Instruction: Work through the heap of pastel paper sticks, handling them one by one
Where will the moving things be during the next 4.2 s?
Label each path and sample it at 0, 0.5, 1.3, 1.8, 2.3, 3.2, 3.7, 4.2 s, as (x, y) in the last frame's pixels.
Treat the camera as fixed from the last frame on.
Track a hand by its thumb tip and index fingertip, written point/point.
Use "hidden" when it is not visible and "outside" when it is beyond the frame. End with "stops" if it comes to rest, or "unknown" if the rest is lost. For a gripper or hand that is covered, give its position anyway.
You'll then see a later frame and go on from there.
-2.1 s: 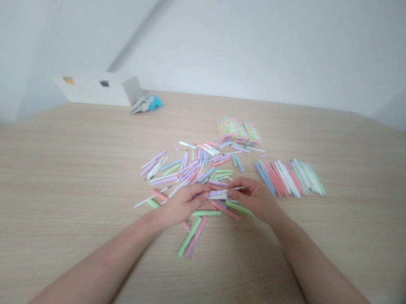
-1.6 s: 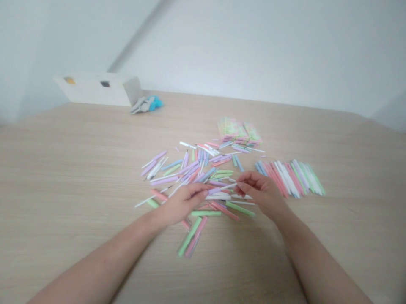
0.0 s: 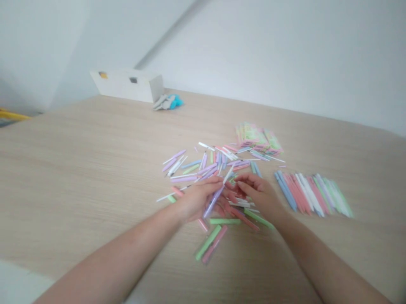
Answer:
purple pen barrel: (213, 203) (214, 216) hidden hidden hidden hidden hidden hidden
thin white pen refill: (228, 175) (240, 187) (251, 208) (249, 208) (248, 204) (243, 200) stops
purple tapered pen tube: hidden hidden hidden hidden hidden (268, 180) (267, 189) (266, 192)
left hand: (226, 184)/(232, 188) (236, 198)/(240, 201) (246, 218)/(250, 225) (244, 217)/(245, 226) (240, 217)/(244, 222) (237, 210)/(241, 216) (237, 208)/(238, 215) (237, 208)/(236, 215)
right hand: (237, 183)/(235, 182) (232, 173)/(227, 172) (234, 155)/(226, 154) (223, 157)/(223, 156) (222, 160)/(224, 162) (268, 179)/(267, 175) (265, 191)/(264, 188) (264, 194)/(263, 191)

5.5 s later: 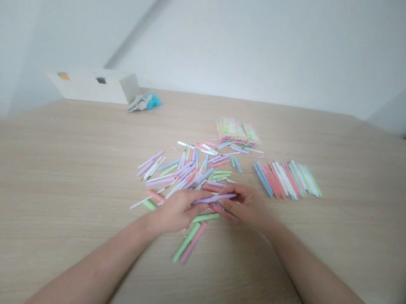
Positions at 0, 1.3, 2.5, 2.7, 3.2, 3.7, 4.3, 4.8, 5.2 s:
thin white pen refill: hidden (217, 190) (192, 162) (191, 161) (186, 158) stops
purple tapered pen tube: (223, 197) (234, 191) (221, 176) (215, 180) (216, 188) (214, 186) (223, 189) (208, 189) (212, 188)
left hand: (212, 205)/(221, 203) (208, 199)/(213, 204) (191, 173)/(191, 184) (190, 173)/(190, 181) (186, 170)/(186, 179) stops
right hand: (220, 202)/(218, 197) (230, 188)/(225, 186) (215, 179)/(209, 180) (206, 185)/(204, 186) (212, 191)/(206, 192) (209, 189)/(205, 192) (216, 194)/(221, 196) (205, 191)/(202, 191) (209, 191)/(208, 193)

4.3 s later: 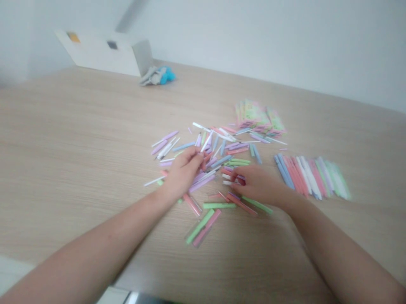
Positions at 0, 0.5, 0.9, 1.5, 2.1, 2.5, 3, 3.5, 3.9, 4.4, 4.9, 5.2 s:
thin white pen refill: (207, 142) (207, 142) (207, 141) (206, 141) (208, 144) (221, 157) (233, 175) (234, 179) (234, 179) (234, 180) (234, 180) (233, 184)
purple tapered pen tube: (240, 178) (224, 176) (228, 176) (223, 172) (230, 167) (256, 172) (273, 178) (277, 182) (276, 183) (276, 184) (274, 185) (266, 188)
left hand: (205, 155)/(207, 160) (206, 154)/(208, 161) (205, 154)/(207, 161) (204, 154)/(207, 159) (207, 154)/(209, 162) (217, 167)/(217, 175) (224, 181)/(224, 190) (225, 185)/(227, 192) (225, 186)/(228, 191) (224, 185)/(227, 190) (224, 186)/(227, 190) (226, 188)/(228, 195)
right hand: (233, 183)/(238, 185) (221, 178)/(216, 178) (225, 179)/(223, 181) (223, 176)/(224, 177) (227, 168)/(225, 171) (239, 170)/(236, 170) (255, 171)/(248, 171) (256, 175)/(250, 174) (255, 176)/(250, 176) (255, 178)/(250, 177) (254, 180)/(248, 179) (248, 184)/(242, 184)

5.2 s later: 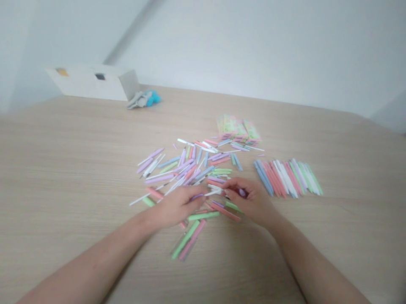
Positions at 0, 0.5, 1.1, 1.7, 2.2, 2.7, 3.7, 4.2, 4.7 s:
purple tapered pen tube: (242, 193) (242, 191) (246, 184) (238, 180) (233, 182) (216, 191) (215, 193) (220, 192) (221, 192)
left hand: (206, 197)/(211, 204) (207, 198)/(213, 199) (207, 197)/(209, 203) (207, 197)/(211, 201) (206, 197)/(210, 201) (207, 198)/(213, 195) (206, 200)/(208, 197) (203, 198)/(204, 196) (203, 198)/(206, 195)
right hand: (227, 191)/(222, 192) (228, 188)/(222, 183) (254, 165)/(247, 175) (251, 167)/(242, 173) (244, 171)/(235, 177) (222, 188)/(221, 188) (219, 189)/(221, 195) (217, 195)/(216, 191) (218, 195)/(217, 194)

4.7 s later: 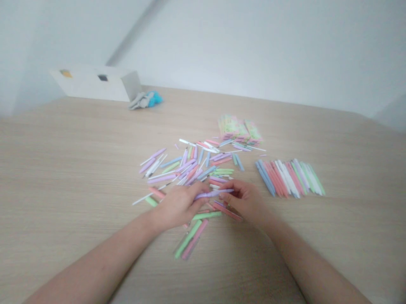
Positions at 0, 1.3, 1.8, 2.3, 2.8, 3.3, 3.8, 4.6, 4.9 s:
purple pen barrel: (203, 196) (205, 198) (205, 198) (204, 196) (205, 198) (205, 196) (206, 197) (212, 190) (210, 190)
left hand: (206, 198)/(208, 195) (207, 201)/(209, 195) (205, 200)/(208, 194) (204, 199)/(207, 194) (205, 201)/(208, 194) (204, 199)/(207, 193) (206, 201)/(209, 191) (203, 189)/(203, 193) (203, 191)/(206, 190)
right hand: (220, 195)/(219, 194) (219, 193)/(219, 206) (222, 191)/(224, 202) (222, 196)/(223, 190) (223, 189)/(226, 205) (222, 195)/(220, 194) (221, 191)/(222, 204) (230, 188)/(231, 199) (229, 188)/(233, 202)

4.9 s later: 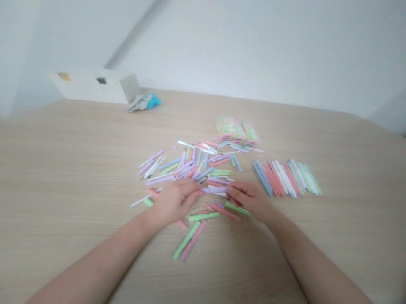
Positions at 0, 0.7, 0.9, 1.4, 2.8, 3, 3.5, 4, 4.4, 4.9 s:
purple pen barrel: (208, 191) (206, 186) (204, 185) (204, 186) (255, 168) (251, 168) stops
purple tapered pen tube: (222, 190) (223, 186) (223, 186) (226, 187) (260, 181) (255, 180) (252, 184) stops
left hand: (201, 192)/(205, 191) (197, 183)/(199, 184) (196, 178)/(192, 192) (196, 178)/(193, 191) (185, 175)/(183, 164) (184, 175)/(184, 165) (194, 189)/(198, 189) (192, 187)/(195, 186) (191, 185)/(194, 184) (183, 182)/(191, 178)
right hand: (227, 189)/(231, 202) (229, 183)/(233, 197) (230, 183)/(233, 196) (230, 184)/(234, 198) (260, 183)/(265, 187) (259, 180)/(266, 184) (236, 185)/(236, 188) (218, 205)/(223, 210) (226, 198)/(226, 202) (228, 183)/(225, 182)

